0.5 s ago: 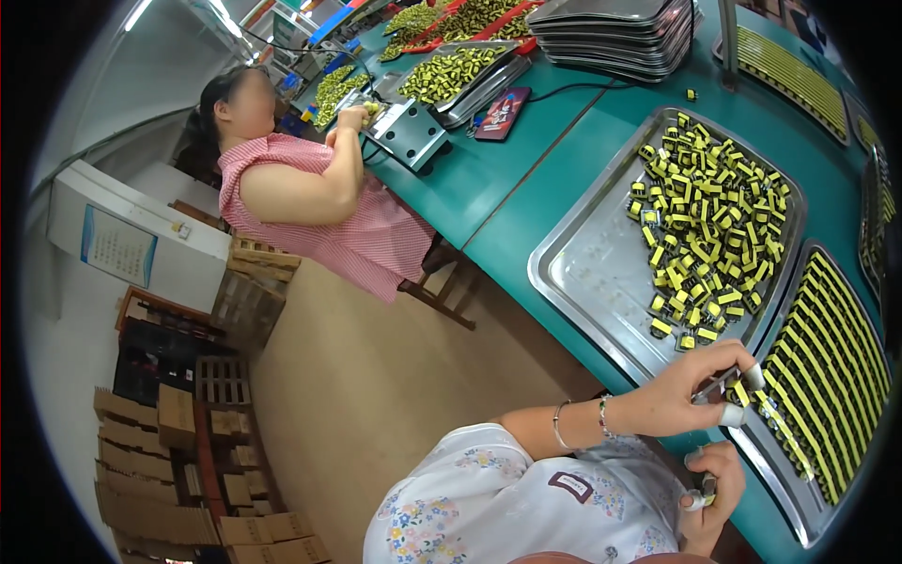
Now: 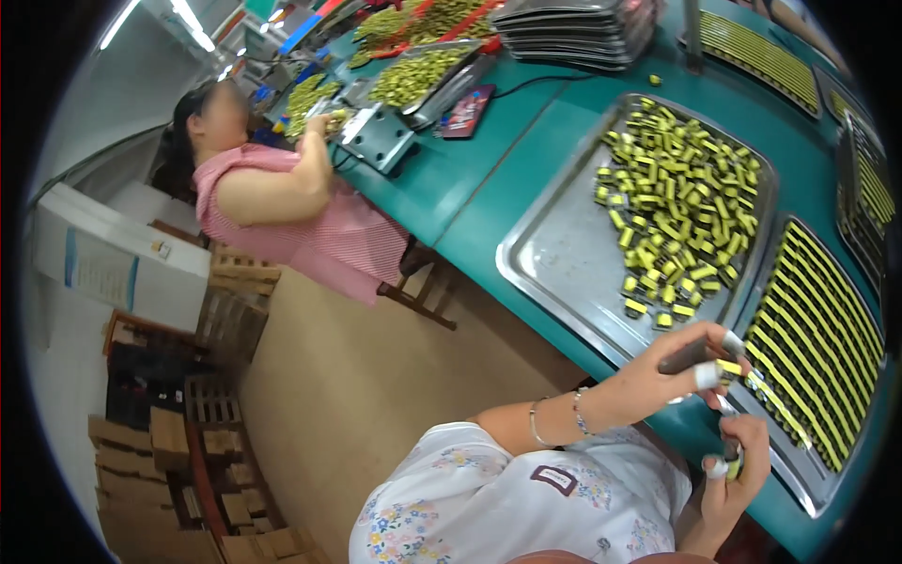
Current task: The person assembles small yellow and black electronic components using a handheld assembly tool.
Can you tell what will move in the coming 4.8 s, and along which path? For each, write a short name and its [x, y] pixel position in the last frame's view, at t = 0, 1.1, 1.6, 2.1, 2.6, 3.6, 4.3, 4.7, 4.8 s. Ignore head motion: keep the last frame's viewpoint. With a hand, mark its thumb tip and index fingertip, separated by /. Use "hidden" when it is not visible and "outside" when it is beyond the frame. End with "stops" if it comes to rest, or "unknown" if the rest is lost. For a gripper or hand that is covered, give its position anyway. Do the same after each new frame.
small yellow and black component: [729, 371] [683, 359] [682, 358] [683, 363] [680, 375] [683, 356] [696, 365] [703, 396] [704, 398]
pliers with yellow-green handles: [731, 457] [703, 401] [711, 398] [706, 402] [706, 405] [706, 399] [724, 411] [731, 400] [733, 401]
flat dark metal plate: [685, 357] [645, 360] [643, 357] [642, 366] [646, 359] [646, 357] [654, 367] [665, 375] [666, 380]
left hand: [719, 371]/[737, 348] [683, 377]/[677, 341] [681, 372]/[675, 333] [681, 372]/[680, 342] [680, 361]/[689, 356] [683, 373]/[682, 333] [687, 384]/[694, 344] [697, 382]/[716, 340] [700, 388]/[714, 348]
right hand: [702, 458]/[727, 429] [699, 420]/[717, 396] [703, 412]/[722, 395] [697, 419]/[718, 400] [705, 424]/[719, 398] [701, 417]/[716, 393] [713, 417]/[726, 405] [702, 406]/[703, 381] [703, 409]/[704, 384]

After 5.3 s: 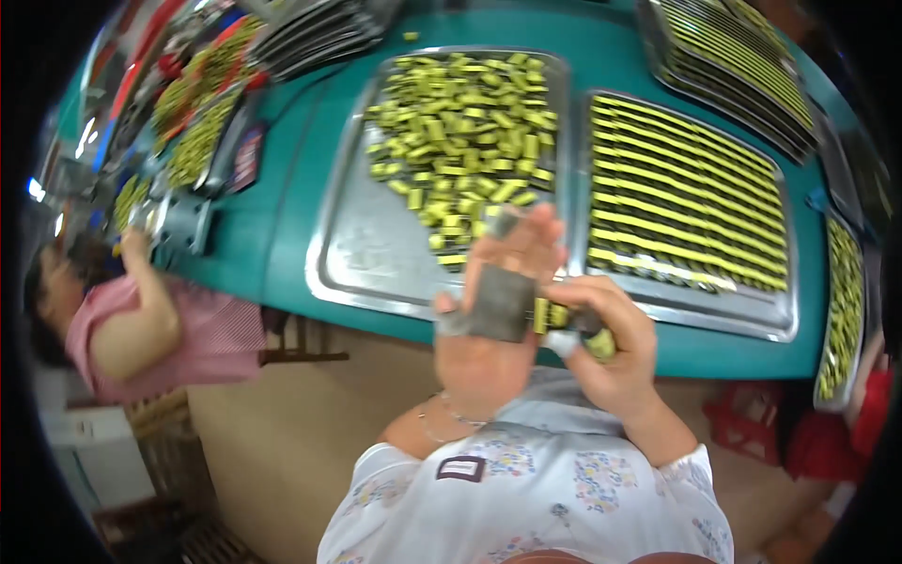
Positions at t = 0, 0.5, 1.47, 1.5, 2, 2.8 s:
small yellow and black component: [547, 316] [574, 326] [564, 321] [563, 321] [566, 330] [608, 331]
pliers with yellow-green handles: [592, 331] [599, 351] [599, 339] [595, 340] [600, 344] [584, 393]
flat dark metal plate: [502, 305] [563, 318] [565, 322] [563, 322] [574, 329] hidden
left hand: [445, 282]/[526, 212] [481, 321]/[555, 208] [507, 333]/[565, 225] [509, 330]/[563, 222] [561, 373]/[573, 227] [579, 324]/[611, 299]
right hand: [569, 338]/[562, 298] [586, 346]/[582, 310] [581, 351]/[578, 313] [576, 350]/[577, 313] [588, 353]/[577, 320] [586, 368]/[581, 357]

